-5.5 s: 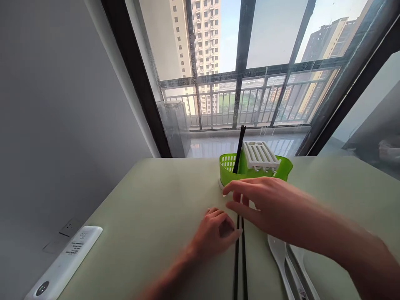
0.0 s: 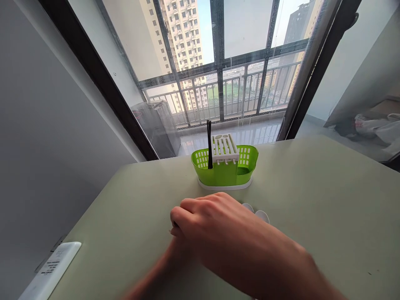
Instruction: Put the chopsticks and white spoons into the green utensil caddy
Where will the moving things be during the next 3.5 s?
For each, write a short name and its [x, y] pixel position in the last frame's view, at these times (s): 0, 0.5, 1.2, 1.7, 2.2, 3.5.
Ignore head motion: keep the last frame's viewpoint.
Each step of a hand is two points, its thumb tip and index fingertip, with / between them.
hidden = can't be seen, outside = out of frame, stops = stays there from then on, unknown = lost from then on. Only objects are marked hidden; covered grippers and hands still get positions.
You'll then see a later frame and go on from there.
second pair of black chopsticks: hidden hidden [214, 161] [231, 143] [226, 144] [199, 159]
right hand: [200, 231]/[197, 246] [197, 216]/[207, 232] [212, 158]/[212, 165] [235, 135]/[228, 146] [232, 136]/[227, 147] [196, 150]/[204, 159]

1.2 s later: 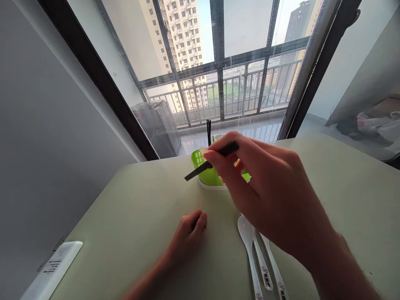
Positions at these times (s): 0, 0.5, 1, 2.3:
second pair of black chopsticks: [212, 161] [230, 142] [225, 144] [199, 159]
left hand: [206, 214]/[201, 231] [207, 216]/[200, 231] [207, 216]/[201, 232] [209, 223]/[207, 238]
right hand: [211, 158]/[211, 165] [234, 135]/[227, 145] [230, 136]/[226, 147] [195, 150]/[204, 159]

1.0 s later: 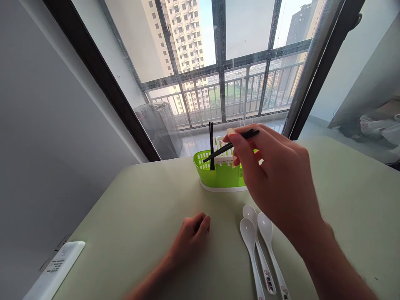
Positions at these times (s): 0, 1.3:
second pair of black chopsticks: [229, 146] [202, 161]
left hand: [209, 218]/[203, 234] [211, 224]/[209, 240]
right hand: [235, 139]/[230, 149] [199, 152]/[207, 160]

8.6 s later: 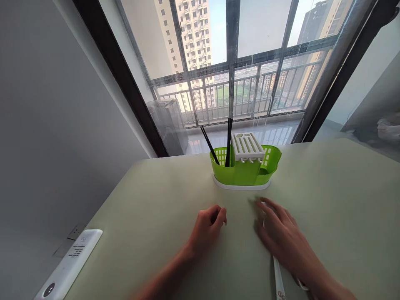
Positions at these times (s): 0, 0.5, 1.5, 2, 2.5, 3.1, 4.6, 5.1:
white plastic spoon: [315, 293] [315, 293] [315, 293] [315, 293] [315, 293] [315, 293] hidden [303, 251]
right hand: [260, 223]/[256, 204] [261, 221]/[259, 203] [261, 219]/[262, 201] [260, 219]/[262, 202] [263, 217]/[264, 202] [263, 216]/[266, 200] [266, 213]/[270, 201] [279, 206]/[276, 203]

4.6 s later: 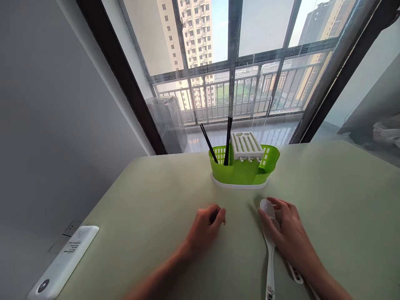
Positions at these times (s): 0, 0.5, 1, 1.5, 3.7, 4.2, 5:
white plastic spoon: hidden [298, 249] [305, 258] [315, 256] [207, 199] [204, 191] [232, 141]
left hand: [224, 211]/[221, 226] [224, 212]/[221, 226] [224, 211]/[221, 227] [225, 212]/[223, 228] [217, 213]/[217, 227] [210, 203]/[212, 220] [199, 193]/[209, 203]
right hand: [263, 212]/[267, 200] [276, 205]/[273, 202] [284, 204]/[278, 201] [297, 202]/[290, 197] [196, 187]/[187, 181] [201, 182]/[196, 182] [238, 140]/[238, 141]

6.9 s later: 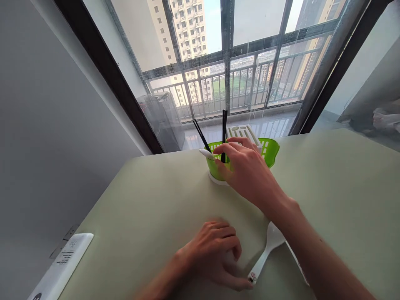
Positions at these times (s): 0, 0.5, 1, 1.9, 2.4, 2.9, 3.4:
white plastic spoon: [211, 157] [207, 149] stops
white plastic spoon: [267, 251] [259, 241] [260, 238] [243, 214] [210, 191] [209, 185] [211, 184]
left hand: [254, 295]/[234, 260] [245, 277]/[238, 260] [240, 257]/[238, 251] [215, 206]/[213, 223] [199, 195]/[196, 211] [196, 195]/[192, 208] [195, 195]/[192, 208]
right hand: [219, 160]/[214, 156] [217, 161]/[212, 156] [210, 166]/[205, 153] [212, 164]/[204, 160] [206, 170]/[199, 168] [209, 168]/[202, 161] [207, 173]/[202, 159]

